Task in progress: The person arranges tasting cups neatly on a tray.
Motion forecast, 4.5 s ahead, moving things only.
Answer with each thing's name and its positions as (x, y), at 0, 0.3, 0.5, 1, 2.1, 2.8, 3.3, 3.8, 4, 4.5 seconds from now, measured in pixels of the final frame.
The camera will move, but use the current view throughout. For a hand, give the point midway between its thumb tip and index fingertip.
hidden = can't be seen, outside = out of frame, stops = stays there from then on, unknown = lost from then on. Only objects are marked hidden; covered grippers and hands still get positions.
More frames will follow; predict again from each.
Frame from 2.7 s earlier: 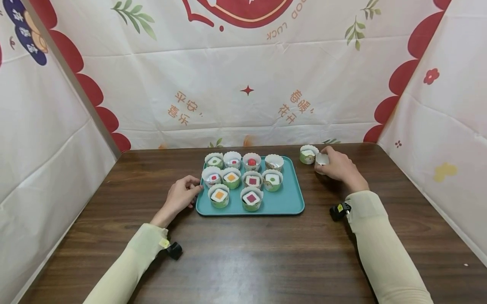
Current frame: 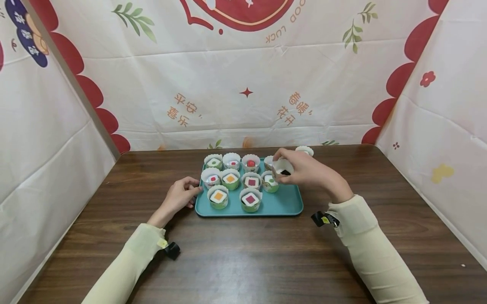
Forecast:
paper tasting cup with dark sushi piece: (282, 171) (273, 187) (271, 189) (268, 193) (258, 198) stops
green paper cup with magenta-centered sushi piece: (251, 199) (251, 199) (251, 199) (249, 200) (238, 199) stops
right hand: (284, 172) (276, 188) (275, 191) (271, 196) (260, 198) (262, 198) (261, 198) stops

